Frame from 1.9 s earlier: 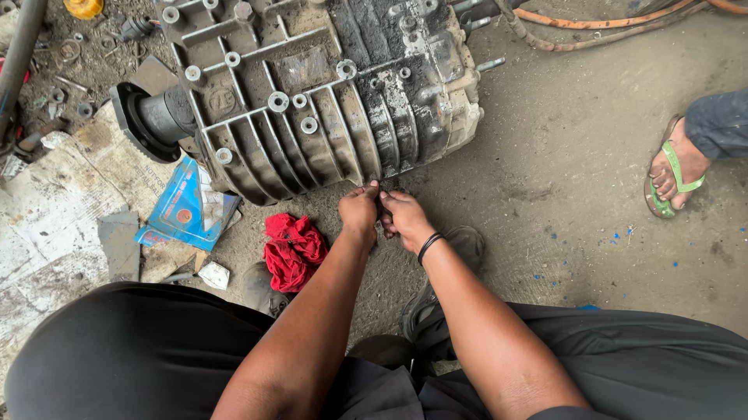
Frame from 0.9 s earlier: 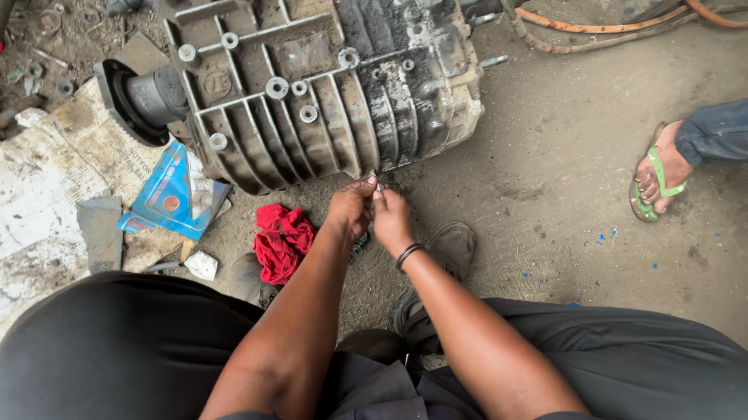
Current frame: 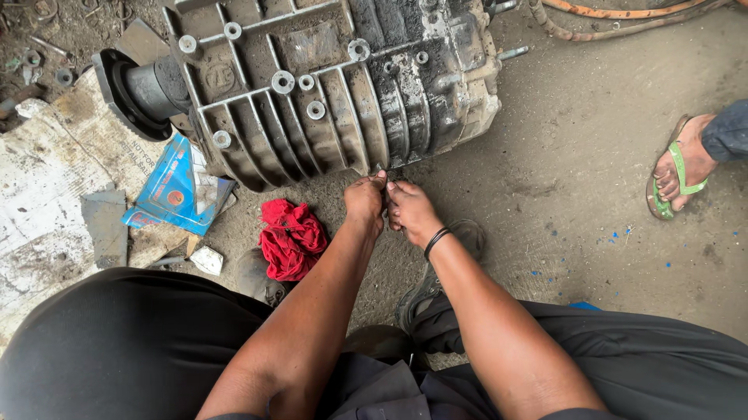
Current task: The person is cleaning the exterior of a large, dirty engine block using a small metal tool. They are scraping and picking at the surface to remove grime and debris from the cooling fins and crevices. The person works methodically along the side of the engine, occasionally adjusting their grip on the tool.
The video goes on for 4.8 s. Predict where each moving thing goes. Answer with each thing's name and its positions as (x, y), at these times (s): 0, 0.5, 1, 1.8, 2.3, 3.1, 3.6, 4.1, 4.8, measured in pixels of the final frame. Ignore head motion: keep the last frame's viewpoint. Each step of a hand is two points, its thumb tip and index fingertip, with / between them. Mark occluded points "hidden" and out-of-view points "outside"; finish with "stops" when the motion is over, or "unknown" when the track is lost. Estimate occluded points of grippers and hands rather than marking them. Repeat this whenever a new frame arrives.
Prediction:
left hand: (383, 170)/(382, 179) (385, 172)/(386, 178) (377, 171)/(376, 183) (379, 171)/(385, 177) (379, 172)/(380, 189) (378, 173)/(384, 190) (382, 172)/(389, 196) (379, 172)/(381, 198) (377, 177)/(370, 187)

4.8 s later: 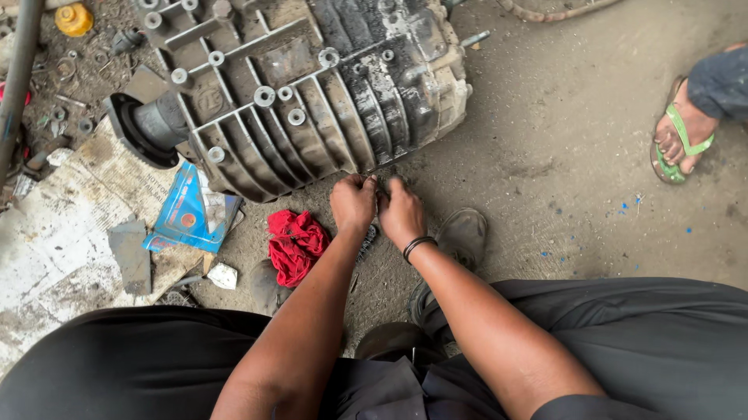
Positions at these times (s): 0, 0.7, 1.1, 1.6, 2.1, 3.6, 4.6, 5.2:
small metal scraping tool: (378, 187) (373, 177) (376, 179) (371, 178) (368, 179) stops
left hand: (372, 178)/(368, 189) (375, 175)/(377, 180) (370, 174)/(373, 183) (367, 173)/(371, 179) (364, 172)/(365, 181) stops
right hand: (384, 196)/(392, 193) (377, 182)/(376, 189) (375, 183)/(370, 187) (372, 181)/(364, 186) (366, 185)/(362, 189) (368, 174)/(367, 181) (367, 175)/(366, 179) (365, 175)/(369, 186)

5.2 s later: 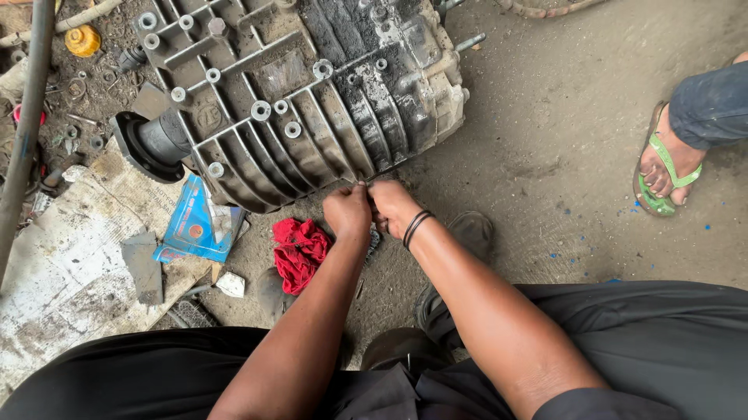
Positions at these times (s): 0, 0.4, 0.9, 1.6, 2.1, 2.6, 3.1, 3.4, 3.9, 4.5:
small metal scraping tool: (366, 186) (366, 185) (361, 182) (362, 191) (372, 177) (379, 179) (389, 170) (385, 172) (377, 181) (381, 177)
left hand: (360, 180)/(359, 193) (360, 178)/(356, 186) (354, 177)/(354, 188) (359, 185)/(361, 188) (356, 186)/(351, 194) (339, 187)/(335, 189) (296, 144)/(284, 136) (315, 143)/(251, 114) stops
right hand: (364, 186)/(369, 197) (366, 183)/(364, 191) (361, 179)/(362, 190) (362, 187)/(361, 195) (378, 184)/(378, 189) (383, 184)/(388, 186) (394, 180)/(396, 182) (389, 183)/(392, 184) (383, 180)/(385, 190) (389, 181)/(390, 185)

